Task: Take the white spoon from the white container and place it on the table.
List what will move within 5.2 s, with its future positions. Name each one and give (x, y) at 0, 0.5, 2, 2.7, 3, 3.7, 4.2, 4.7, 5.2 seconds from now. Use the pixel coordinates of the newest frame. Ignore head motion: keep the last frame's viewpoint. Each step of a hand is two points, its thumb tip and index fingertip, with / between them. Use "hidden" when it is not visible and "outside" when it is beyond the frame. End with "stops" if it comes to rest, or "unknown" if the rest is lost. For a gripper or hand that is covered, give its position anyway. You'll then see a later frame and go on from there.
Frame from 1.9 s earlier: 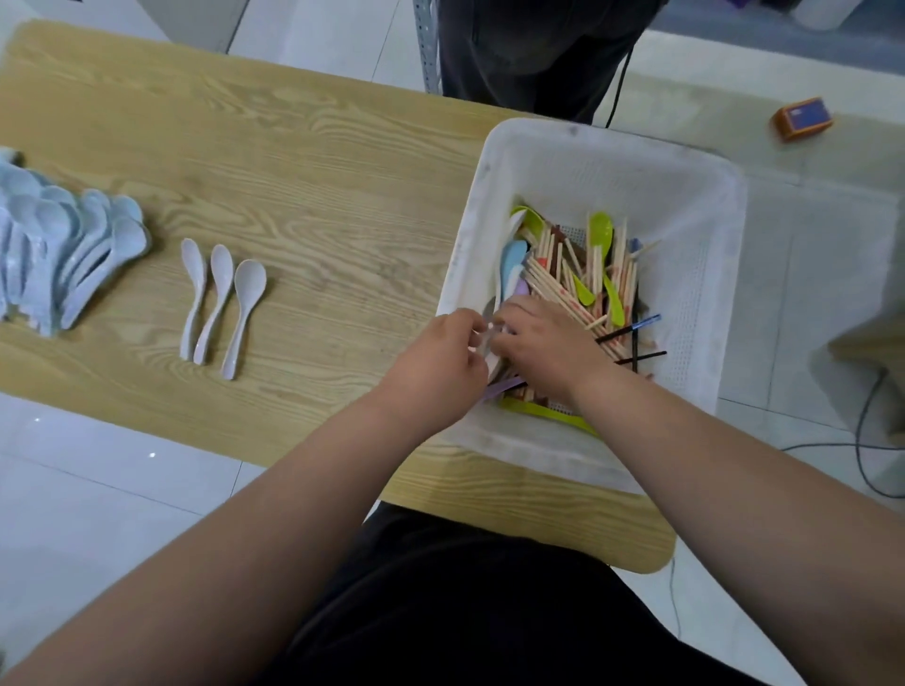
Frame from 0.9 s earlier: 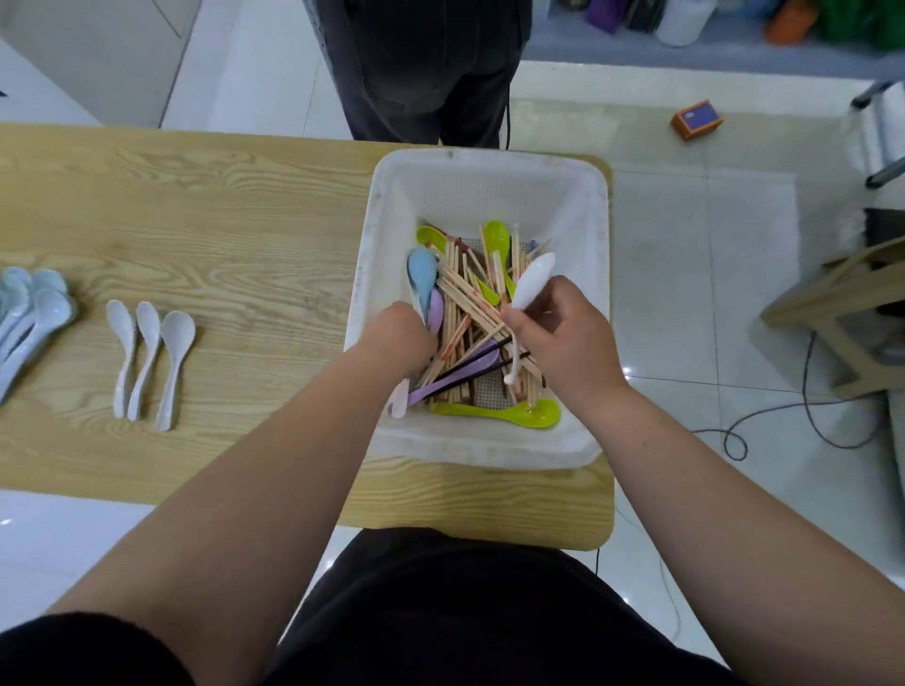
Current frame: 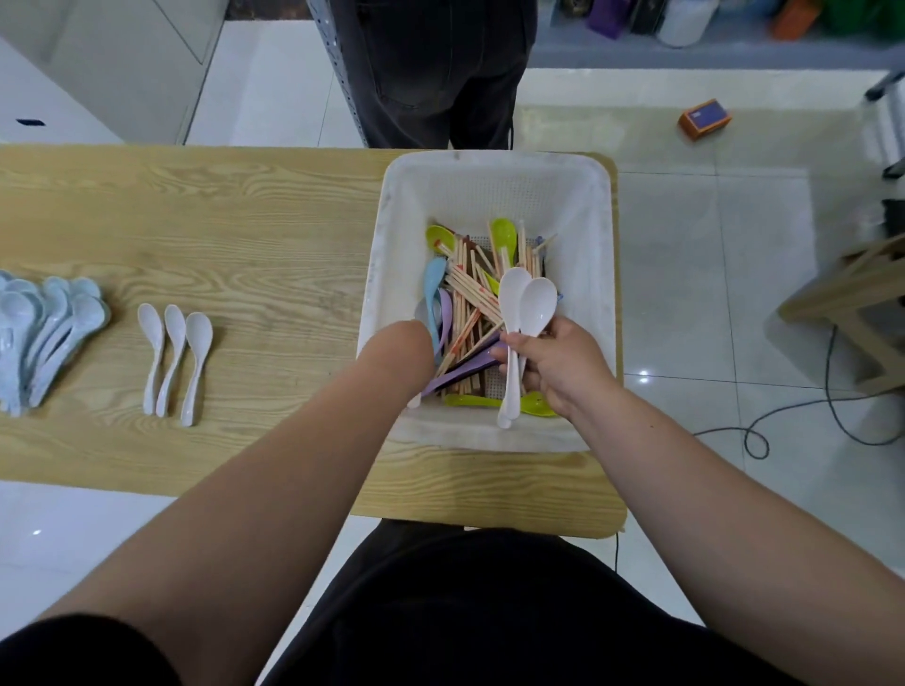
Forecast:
white spoon: (512, 332) (519, 341) (244, 445) (211, 382) (225, 370) (194, 366) (196, 359) stops
white spoon: (527, 330) (533, 337) (248, 447) (217, 388) (232, 376) (200, 373) (212, 375) stops
white spoon: (416, 396) (420, 330) (229, 458) (127, 381) (122, 357) (143, 352) stops
white spoon: (197, 361) (197, 361) (197, 361) (197, 361) (197, 361) (185, 346) stops
left hand: (415, 368)/(405, 358) (420, 366)/(409, 350) (231, 485)/(217, 473) (132, 413)/(127, 403) (124, 386)/(120, 376) (134, 402)/(150, 368) (60, 474)/(61, 461) (173, 573)/(200, 544) (317, 480)/(335, 465)
right hand: (505, 338)/(512, 326) (513, 346)/(514, 334) (241, 459)/(246, 438) (193, 397)/(204, 381) (214, 381)/(216, 373) (173, 392)/(195, 372) (112, 468)/(109, 449) (260, 598)/(235, 593) (376, 498)/(367, 487)

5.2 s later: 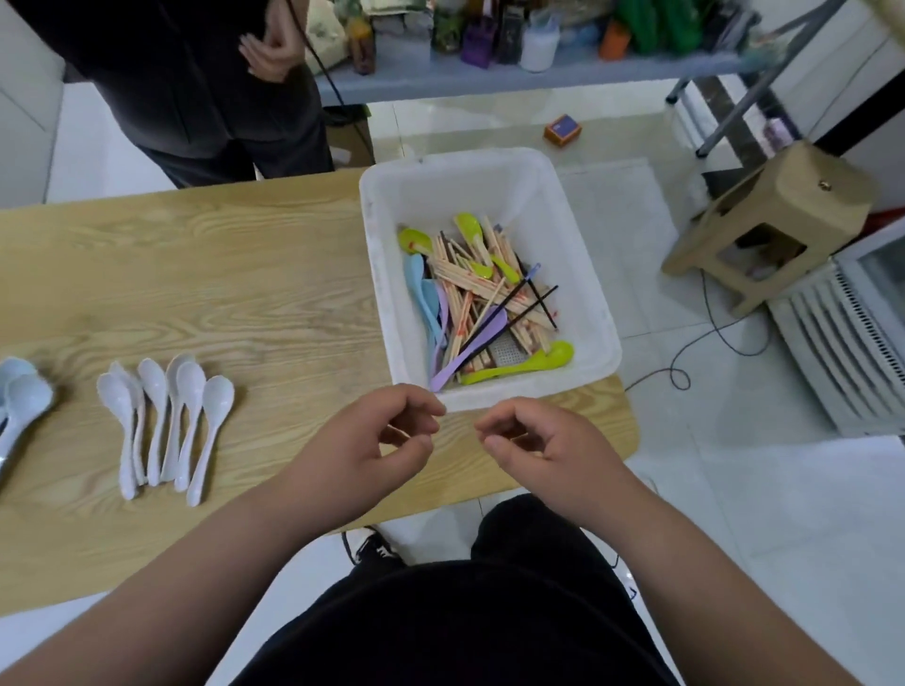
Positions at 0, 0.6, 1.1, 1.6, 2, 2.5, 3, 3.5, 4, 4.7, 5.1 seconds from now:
green spoon: (443, 253) (443, 253) (443, 253) (457, 259) (453, 232) (464, 235) (539, 260) (551, 267) (512, 269) (285, 374) (279, 429)
green spoon: (484, 245) (484, 245) (484, 245) (479, 242) (504, 230) (509, 195) (543, 255) (555, 261) (519, 267) (286, 367) (288, 418)
green spoon: (527, 365) (527, 365) (527, 365) (527, 365) (527, 365) (527, 365) (527, 365) (536, 360) (513, 314) (273, 382) (257, 428)
left hand: (423, 442)/(444, 417) (549, 379)/(556, 355) (441, 253)/(440, 227) (416, 231)/(419, 223) (416, 211)/(415, 210) (420, 201)/(424, 213) (495, 280)/(500, 293) (521, 361)/(514, 364) (516, 320)/(527, 306) (304, 394)/(287, 390) (299, 447)/(269, 452)
right hand: (486, 439)/(476, 430) (552, 293)/(548, 290) (504, 269)/(494, 245) (505, 268)/(495, 250) (532, 244)/(522, 232) (567, 226)/(562, 219) (595, 278)/(593, 276) (606, 283)/(606, 279) (565, 298)/(563, 292) (311, 406)/(324, 396) (289, 465)/(291, 459)

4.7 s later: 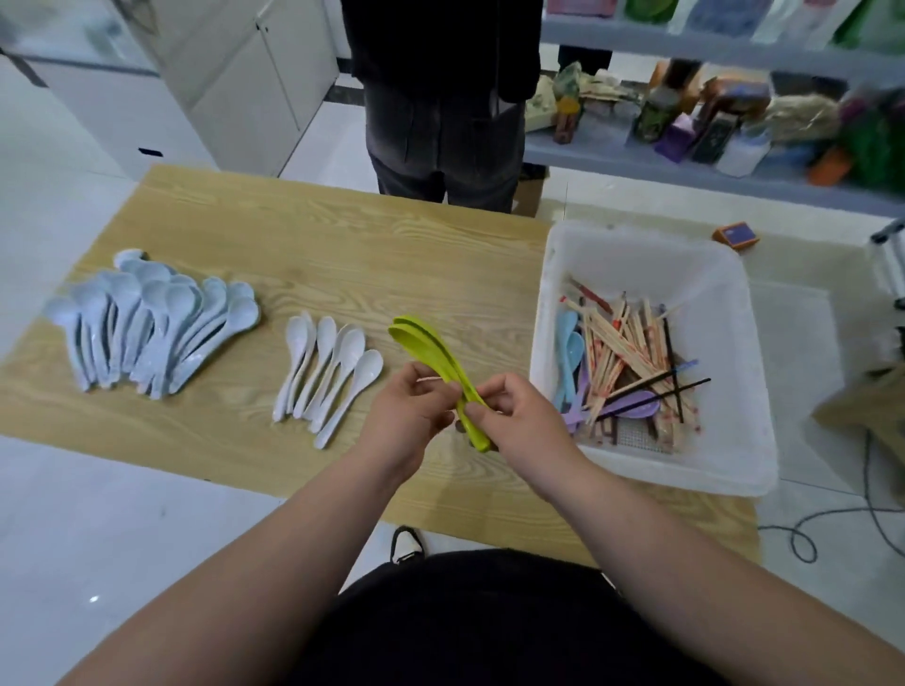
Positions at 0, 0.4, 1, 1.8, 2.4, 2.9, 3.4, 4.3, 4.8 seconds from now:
white spoon: (342, 372) (342, 372) (342, 372) (314, 343) (317, 349) (323, 363) stops
white spoon: (353, 392) (353, 392) (353, 392) (318, 359) (321, 369) (321, 385) stops
white spoon: (294, 362) (294, 362) (294, 362) (266, 339) (269, 337) (274, 352) stops
white spoon: (307, 358) (307, 358) (307, 358) (277, 334) (280, 335) (285, 349) stops
white spoon: (322, 359) (322, 359) (322, 359) (291, 336) (293, 336) (300, 354) stops
white spoon: (334, 364) (334, 364) (334, 364) (308, 334) (311, 336) (316, 349) stops
green spoon: (444, 368) (406, 412) (436, 385) stops
green spoon: (447, 362) (418, 406) (444, 379) (445, 369) (447, 378) stops
green spoon: (436, 371) (394, 405) (419, 389) (403, 379) stops
sky blue spoon: (564, 351) (564, 351) (564, 351) (564, 351) (564, 351) (564, 351) (564, 351) (592, 338) (593, 346)
sky blue spoon: (574, 359) (574, 359) (574, 359) (574, 359) (574, 359) (574, 359) (574, 359) (578, 348) (597, 366)
purple spoon: (619, 407) (619, 407) (619, 407) (619, 407) (619, 407) (619, 407) (619, 407) (612, 408) (590, 418)
left hand: (456, 391)/(445, 382) (422, 436)/(397, 429) (409, 413)/(411, 397) (301, 401)/(309, 368) (298, 415)/(303, 378) (394, 437)/(416, 405) (555, 420)/(570, 403) (582, 370)/(564, 365) (597, 397)/(584, 397)
right hand: (461, 402)/(474, 399) (408, 447)/(412, 443) (437, 427)/(447, 420) (416, 429)/(417, 394) (413, 448)/(416, 406) (441, 441)/(426, 427) (598, 417)/(586, 411) (618, 417)/(607, 407) (621, 401)/(622, 401)

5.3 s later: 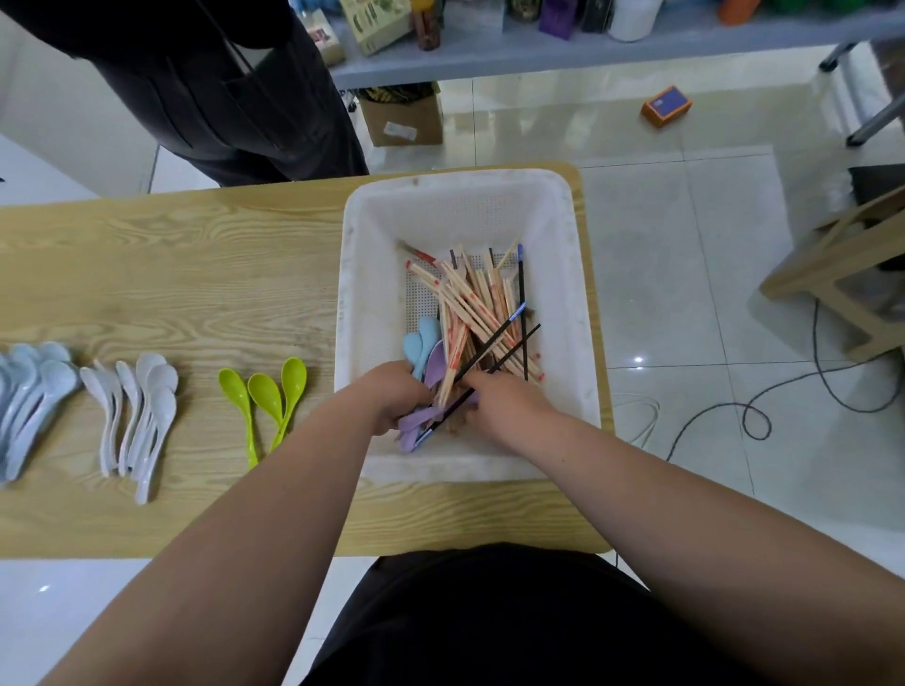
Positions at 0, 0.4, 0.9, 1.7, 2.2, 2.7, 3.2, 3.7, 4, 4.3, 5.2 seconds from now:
sky blue spoon: (426, 344) (414, 355) (403, 362) (394, 366) (407, 359) (392, 339) (360, 370) (328, 367) (328, 366) (343, 350) (373, 438)
sky blue spoon: (413, 349) (422, 366) (398, 382) (405, 389) (409, 388) (417, 403) (380, 395) (344, 400) (346, 394) (356, 391) (378, 463)
purple spoon: (431, 413) (437, 412) (427, 426) (456, 423) (478, 401) (405, 359) (366, 374) (339, 379) (340, 378) (357, 370) (410, 398)
purple spoon: (433, 375) (434, 392) (421, 413) (266, 548) (266, 548) (266, 548) (266, 548) (367, 392) (367, 406) (321, 430) (374, 524)
left hand: (423, 398)/(425, 396) (444, 411)/(439, 413) (404, 411)/(407, 402) (401, 411)/(410, 411) (388, 400)/(402, 413) (418, 400)/(438, 395) (385, 425)/(392, 410) (336, 443)/(346, 428) (332, 441)/(346, 424) (340, 440)/(358, 421) (367, 522)/(389, 517)
right hand: (467, 402)/(460, 388) (469, 403)/(468, 394) (444, 420)/(455, 400) (465, 424)/(452, 423) (505, 399)/(491, 398) (427, 419)/(408, 380) (380, 440)/(376, 397) (443, 407)/(449, 396) (458, 409)/(461, 405) (431, 431)/(420, 406) (378, 450)/(380, 454)

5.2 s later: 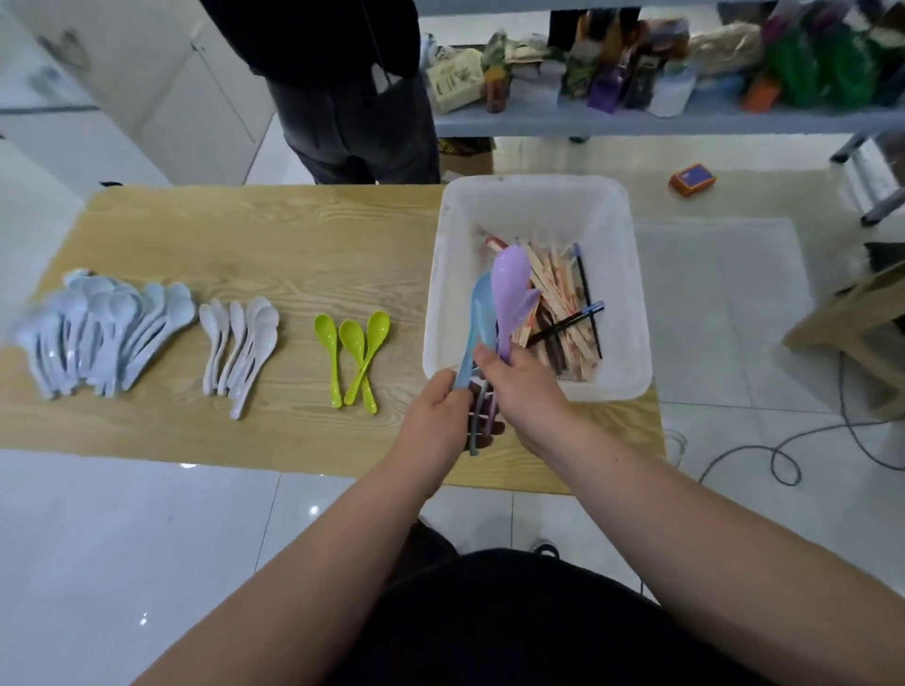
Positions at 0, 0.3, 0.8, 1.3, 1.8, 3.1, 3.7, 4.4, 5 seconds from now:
sky blue spoon: (477, 328) (449, 356) (314, 331) (303, 334) (333, 348) (308, 336) stops
sky blue spoon: (484, 339) (457, 348) (323, 343) (353, 369) (371, 337) (341, 341) stops
purple spoon: (506, 304) (491, 311) (346, 297) (374, 325) (380, 319) (339, 331) stops
purple spoon: (518, 314) (481, 315) (291, 299) (339, 333) (375, 323) (367, 347) stops
left hand: (465, 393)/(482, 393) (450, 427)/(466, 420) (333, 394)/(349, 386) (301, 388)/(308, 385) (321, 388)/(316, 353) (284, 425)/(297, 402) (463, 430)/(478, 404) (471, 357)/(485, 334) (476, 345)/(492, 320)
right hand: (477, 342)/(472, 354) (455, 354)/(450, 373) (316, 343)/(319, 352) (365, 363)/(356, 375) (378, 353)/(387, 362) (338, 421)/(335, 410) (507, 432)/(497, 424) (576, 360)/(571, 355) (585, 367)/(586, 374)

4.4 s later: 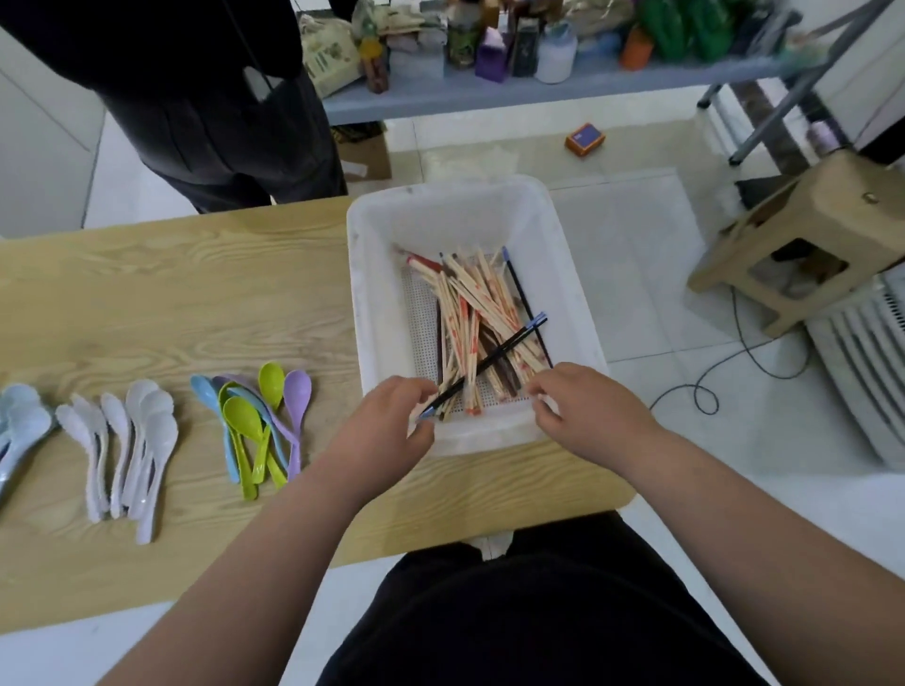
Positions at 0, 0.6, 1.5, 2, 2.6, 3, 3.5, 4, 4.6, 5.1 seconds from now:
bundle of wrapped wooden chopsticks: (467, 322) (467, 322) (502, 312) (492, 330) (474, 312) (466, 292) (457, 298) (371, 331) (371, 363) (379, 372)
white plastic basket: (474, 314) (472, 316) (496, 318) (506, 322) (510, 319) (512, 319) (526, 317) stops
left hand: (425, 419)/(434, 387) (428, 404)/(438, 369) (530, 317)/(480, 312) (506, 318)/(498, 312) (488, 292)/(478, 297) (470, 264)/(461, 257) (471, 263)/(459, 262) (381, 306)/(361, 287) (381, 332)/(366, 314) (396, 329)/(390, 329)
right hand: (539, 397)/(530, 388) (547, 397)/(547, 399) (594, 387)/(574, 391) (604, 383)/(586, 380) (598, 372)/(581, 374) (587, 378)/(573, 364) (540, 367)/(517, 335) (491, 404)/(485, 387) (453, 379)/(451, 383) (385, 379)/(398, 369)

